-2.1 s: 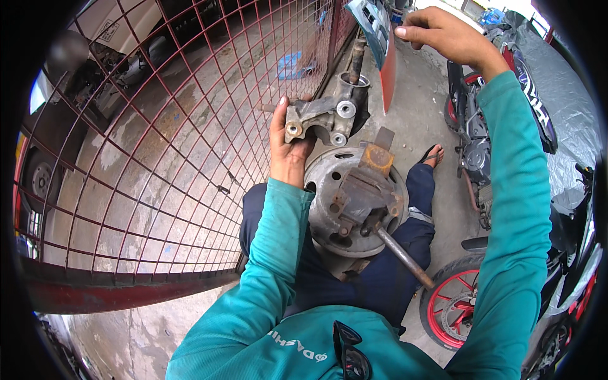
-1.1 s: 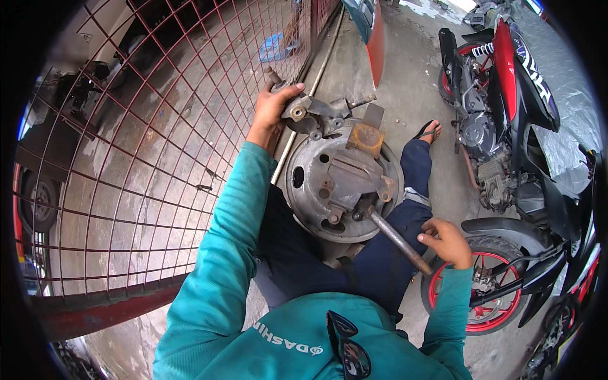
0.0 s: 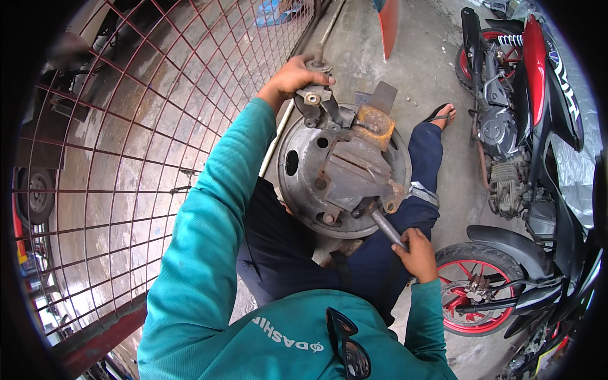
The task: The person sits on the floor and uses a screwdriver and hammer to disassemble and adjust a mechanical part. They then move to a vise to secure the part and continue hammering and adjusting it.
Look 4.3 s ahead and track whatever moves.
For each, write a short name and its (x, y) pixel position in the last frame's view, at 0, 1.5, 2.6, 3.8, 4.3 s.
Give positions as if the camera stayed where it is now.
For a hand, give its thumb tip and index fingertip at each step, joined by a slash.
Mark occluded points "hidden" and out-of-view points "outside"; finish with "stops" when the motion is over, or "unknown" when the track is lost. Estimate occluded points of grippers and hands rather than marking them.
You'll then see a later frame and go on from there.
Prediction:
grey cast metal housing with protruding shafts: (317, 98) (322, 97) (322, 97) (295, 81) (299, 88)
ball-peen hammer with metal handle: (390, 233) (426, 152) (480, 86) (393, 252) (383, 272)
left hand: (331, 83)/(325, 65) (336, 84)/(324, 62) (336, 84)/(326, 66) (250, 66)/(263, 64) (245, 93)/(254, 85)
right hand: (395, 248)/(405, 241) (423, 186)/(425, 178) (468, 149)/(468, 133) (391, 260)/(405, 254) (418, 185)/(424, 165)

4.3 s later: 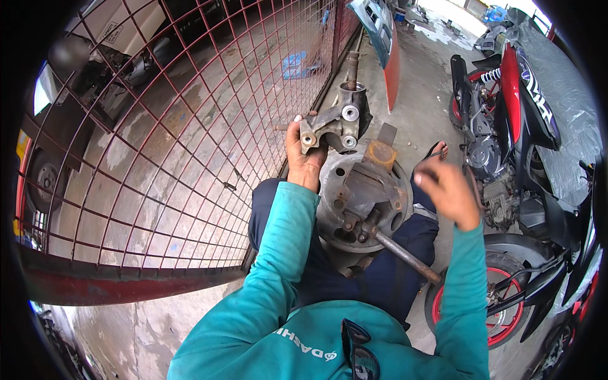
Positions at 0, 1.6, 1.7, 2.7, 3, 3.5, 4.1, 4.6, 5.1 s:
grey cast metal housing with protruding shafts: (332, 121) (338, 128) stops
left hand: (294, 120)/(300, 115) (298, 120)/(309, 117) (298, 121)/(309, 117) (298, 118)/(308, 114) (300, 118)/(310, 115) stops
right hand: (416, 181)/(419, 171) (360, 65)/(380, 63) (359, 65)/(381, 64) (366, 65)/(382, 62) (359, 59)/(388, 67) (365, 64)/(386, 65) (382, 76)/(374, 66) (375, 72)/(393, 76) (377, 76)/(386, 69)

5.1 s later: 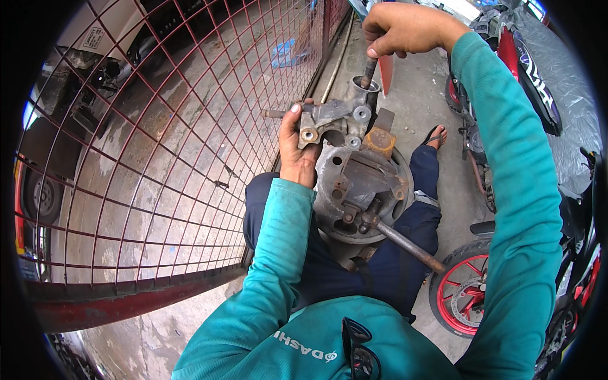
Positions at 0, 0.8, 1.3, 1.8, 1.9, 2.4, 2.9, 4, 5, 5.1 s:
grey cast metal housing with protruding shafts: (336, 117) (335, 116) (333, 113) (334, 113) (334, 113) (335, 115) (337, 123) (335, 130) stops
left hand: (295, 107)/(306, 101) (294, 106)/(305, 101) (289, 105)/(296, 101) (291, 105)/(298, 102) (291, 105)/(298, 101) (294, 103)/(307, 98) (330, 103)/(324, 94) (337, 115)/(331, 100) (342, 105)/(331, 99) (344, 105)/(331, 99)
right hand: (374, 58)/(384, 51) (374, 54)/(383, 49) (369, 36)/(377, 39) (365, 46)/(381, 48) (362, 44)/(381, 48) (375, 57)/(392, 62) (390, 121)/(394, 131) (380, 143)/(382, 152) stops

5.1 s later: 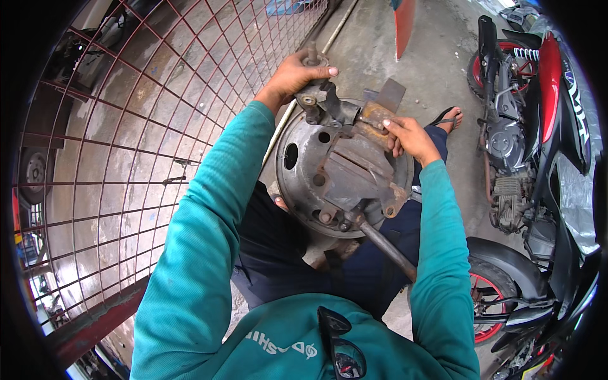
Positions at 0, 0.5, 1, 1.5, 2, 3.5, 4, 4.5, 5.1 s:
grey cast metal housing with protruding shafts: (323, 101) (321, 100) (323, 99) (322, 98) (323, 99) (319, 99) (326, 89) (322, 96) (306, 87)
ball-peen hammer with metal handle: (383, 244) (383, 244) (388, 244) (470, 184) (429, 138) (507, 73) (421, 117) (455, 264) (385, 242)
left hand: (338, 72)/(324, 60) (336, 72)/(324, 61) (341, 73)/(325, 58) (341, 65)/(330, 62) (343, 70)/(329, 62) (339, 70)/(330, 63) (344, 69)/(333, 57) (328, 68)/(318, 52) (249, 76)/(271, 74)
right hand: (384, 123)/(384, 132) (397, 146)/(398, 146) (386, 256)/(396, 245) (456, 200)/(459, 192) (421, 151)/(425, 143) (504, 113)/(508, 93) (428, 134)/(434, 122) (434, 274)/(444, 264) (383, 247)/(393, 233)

